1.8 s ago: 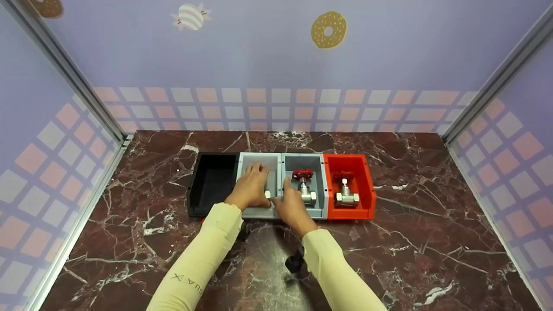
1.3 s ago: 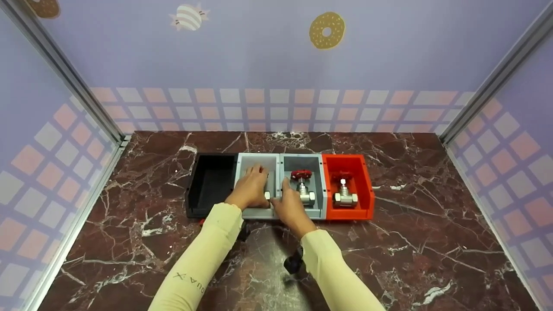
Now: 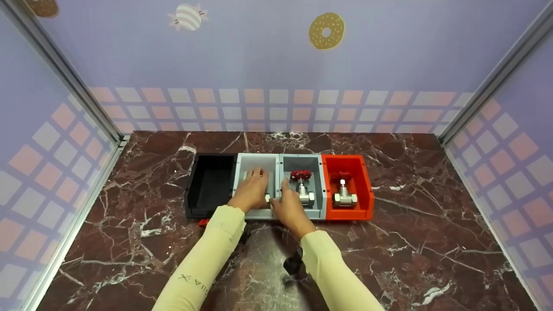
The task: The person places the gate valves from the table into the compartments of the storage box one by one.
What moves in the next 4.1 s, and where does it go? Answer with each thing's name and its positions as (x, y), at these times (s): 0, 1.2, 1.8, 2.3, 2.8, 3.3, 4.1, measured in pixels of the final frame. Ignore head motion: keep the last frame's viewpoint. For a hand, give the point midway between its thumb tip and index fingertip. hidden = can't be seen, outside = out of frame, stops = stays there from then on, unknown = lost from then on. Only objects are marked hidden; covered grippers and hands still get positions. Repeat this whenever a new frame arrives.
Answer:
left hand: (266, 185) (262, 184) (259, 190) (252, 195) (245, 202) (234, 209) (219, 221)
right hand: (275, 184) (275, 184) (269, 180) (264, 180) (257, 179) (251, 180) (244, 184)

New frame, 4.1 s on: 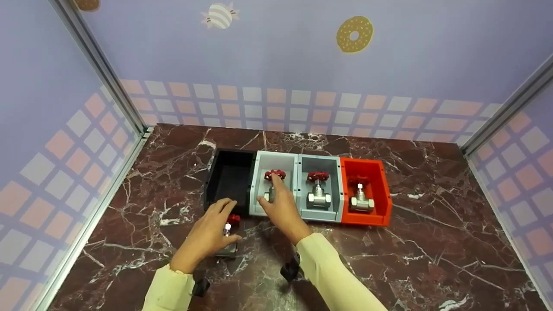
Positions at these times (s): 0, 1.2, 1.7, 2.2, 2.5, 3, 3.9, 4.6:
left hand: (236, 215) (233, 231) stops
right hand: (263, 181) (252, 182) (249, 183) (248, 181) stops

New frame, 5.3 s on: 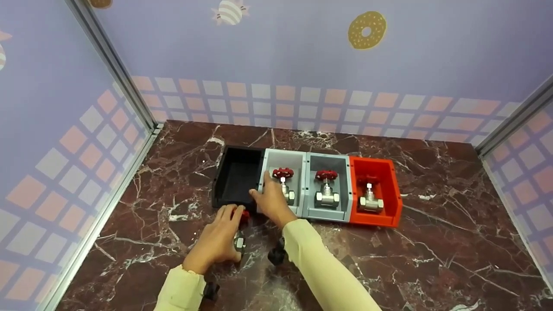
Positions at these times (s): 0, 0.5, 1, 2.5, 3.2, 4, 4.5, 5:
metal gate valve with red handwheel: (237, 234) (236, 230) (236, 227) (237, 218) (237, 215) (236, 210) (238, 208) (238, 206)
left hand: (240, 226) (239, 223) (239, 220) (238, 210) (238, 207) (238, 203) (239, 201) (239, 198)

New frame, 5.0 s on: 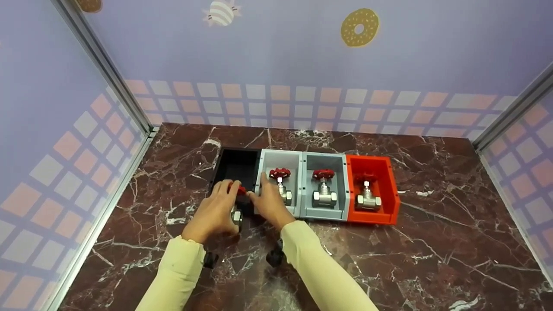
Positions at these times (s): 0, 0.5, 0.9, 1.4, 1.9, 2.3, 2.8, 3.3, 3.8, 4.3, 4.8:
metal gate valve with red handwheel: (235, 207) (235, 205) (235, 203) (236, 200) (238, 195) (238, 192) (238, 190) (238, 187) (238, 186) stops
left hand: (236, 200) (236, 197) (236, 195) (237, 192) (239, 187) (239, 185) (240, 183) (239, 180) (240, 179) stops

